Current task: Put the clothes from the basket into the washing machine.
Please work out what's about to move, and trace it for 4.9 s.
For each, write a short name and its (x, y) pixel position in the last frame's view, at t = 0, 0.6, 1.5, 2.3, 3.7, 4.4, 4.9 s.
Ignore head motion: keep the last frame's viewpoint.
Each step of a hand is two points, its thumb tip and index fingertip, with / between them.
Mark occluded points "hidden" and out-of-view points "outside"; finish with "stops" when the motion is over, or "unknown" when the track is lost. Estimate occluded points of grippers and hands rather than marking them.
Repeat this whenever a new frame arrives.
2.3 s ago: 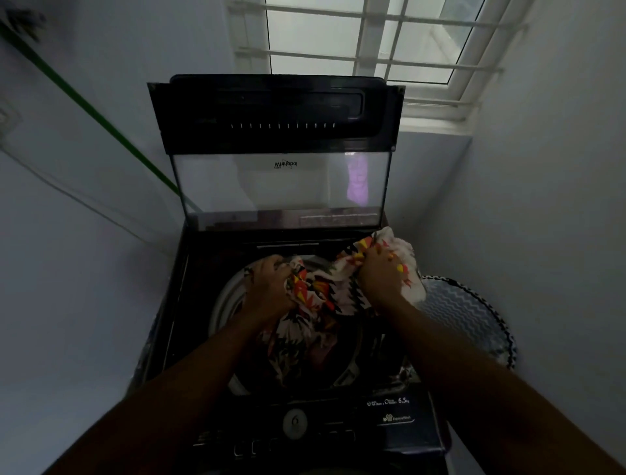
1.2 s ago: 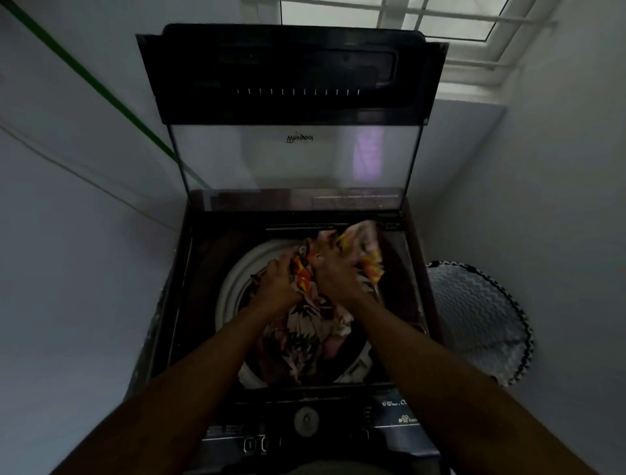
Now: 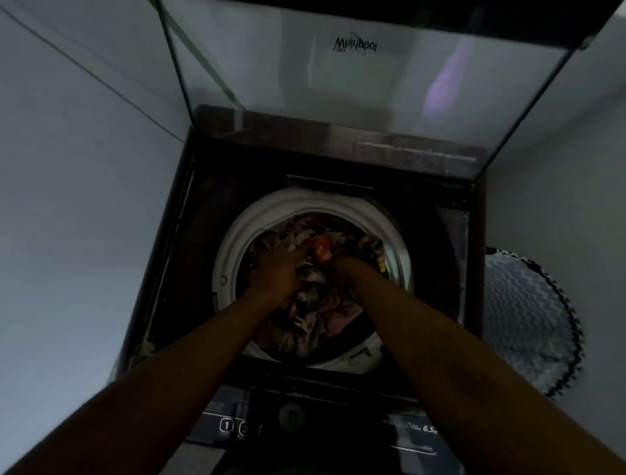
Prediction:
left hand: (311, 267)/(307, 239) (299, 278)/(298, 253) (299, 280)/(298, 266) (407, 247)/(411, 240) (507, 250)/(529, 238) (319, 187)/(332, 164) (273, 179)/(284, 152)
right hand: (318, 265)/(329, 262) (295, 281)/(307, 255) (302, 275)/(305, 260) (421, 254)/(422, 264) (552, 267)/(535, 264) (405, 186)/(394, 187) (377, 185)/(361, 184)

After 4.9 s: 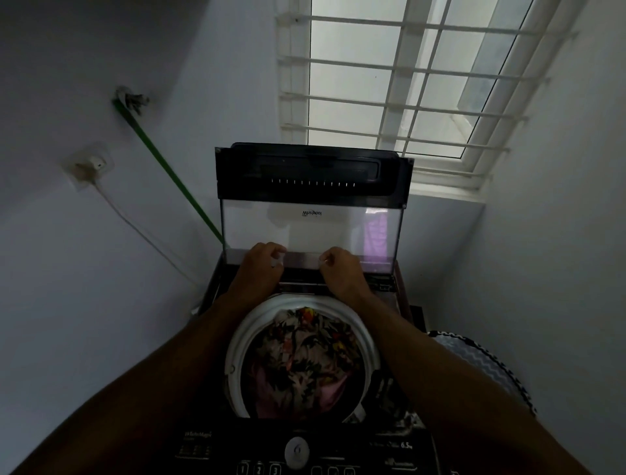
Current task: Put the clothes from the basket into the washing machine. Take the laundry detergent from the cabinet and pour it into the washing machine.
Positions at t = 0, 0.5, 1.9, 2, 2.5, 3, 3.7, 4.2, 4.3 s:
right hand: (329, 262)/(322, 263) (332, 263)/(329, 259) outside unknown

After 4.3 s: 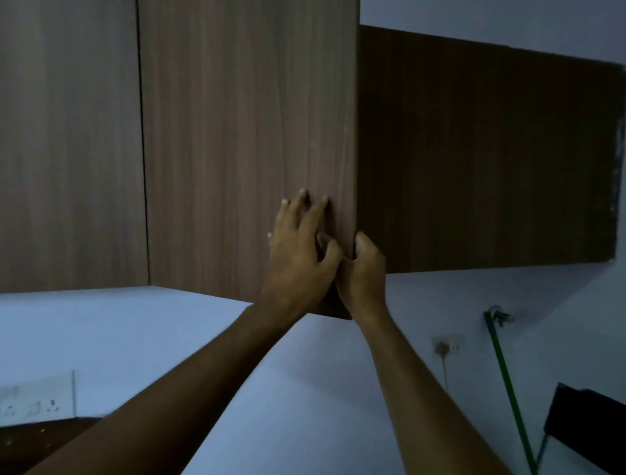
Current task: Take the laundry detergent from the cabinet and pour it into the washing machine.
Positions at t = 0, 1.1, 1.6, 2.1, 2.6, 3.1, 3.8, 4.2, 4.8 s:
wooden cabinet door: (249, 142) (76, 137) (34, 126) (55, 136) (65, 125) (23, 148) stops
colorful detergent bag: hidden (196, 215) (196, 215) (196, 215) (196, 215) (196, 215) (196, 215) (197, 214) (224, 218)
left hand: (338, 237)/(323, 194) outside outside outside outside (185, 263)/(187, 240) (223, 247)/(214, 237) (216, 244)/(195, 229) (227, 245)/(197, 233)
right hand: (332, 234)/(332, 250) outside/(12, 215) outside outside outside (216, 249)/(220, 224) (214, 244)/(223, 234) (187, 229)/(195, 235) (221, 239)/(227, 239)

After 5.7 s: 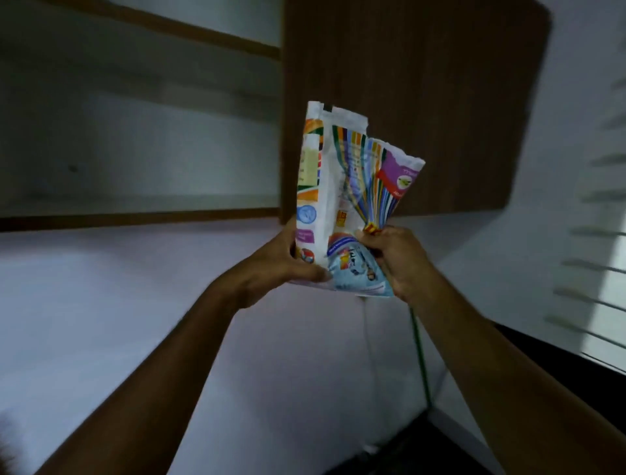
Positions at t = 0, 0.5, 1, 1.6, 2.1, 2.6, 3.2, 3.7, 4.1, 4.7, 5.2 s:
colorful detergent bag: (347, 204) (543, 396) outside outside outside outside outside outside outside outside outside
left hand: (333, 282)/(329, 226) (537, 471)/(521, 420) outside outside outside outside outside outside outside outside outside
right hand: (351, 241)/(355, 244) (547, 403)/(544, 384) outside outside outside unknown

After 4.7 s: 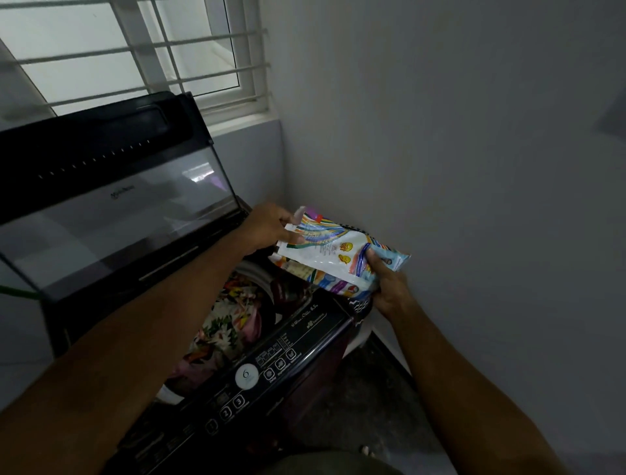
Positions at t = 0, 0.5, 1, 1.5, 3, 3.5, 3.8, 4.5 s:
colorful detergent bag: (333, 255) (355, 259) (357, 262) (350, 265) (345, 264) (341, 263) stops
left hand: (306, 243)/(298, 227) (330, 251)/(319, 236) (326, 242)/(312, 240) (319, 248)/(305, 248) (314, 248)/(300, 248) (313, 248)/(299, 250) (311, 248)/(295, 248) (312, 245)/(295, 245)
right hand: (364, 255)/(360, 253) (384, 259)/(384, 257) (387, 258)/(390, 257) (380, 260)/(387, 260) (370, 254)/(378, 253) (370, 250)/(375, 249) (369, 249)/(373, 246) (368, 245)/(371, 246)

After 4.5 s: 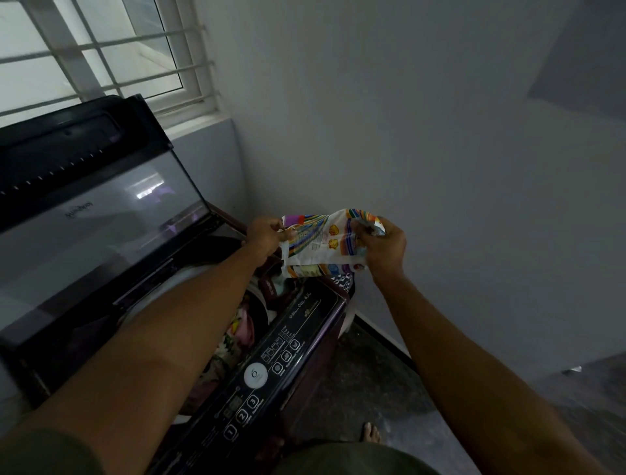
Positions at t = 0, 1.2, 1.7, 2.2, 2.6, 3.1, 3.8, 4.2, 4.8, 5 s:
colorful detergent bag: (327, 244) (321, 242) (320, 242) (335, 242) (343, 247) (343, 237) (316, 216) (305, 212) (284, 209) (275, 203)
left hand: (296, 235)/(280, 237) (291, 232)/(276, 235) (290, 232)/(275, 235) (304, 230)/(289, 232) (316, 227)/(303, 228) (332, 198)/(316, 202) (330, 161)/(311, 162) (333, 160)/(319, 154) (280, 188)/(271, 175) (275, 184)/(266, 170)
right hand: (354, 225)/(357, 225) (348, 223)/(350, 226) (345, 222)/(347, 228) (365, 226)/(368, 225) (376, 236)/(380, 237) (372, 243)/(374, 244) (333, 222)/(315, 232) (320, 219)/(296, 228) (299, 217)/(287, 228) (283, 226)/(321, 207)

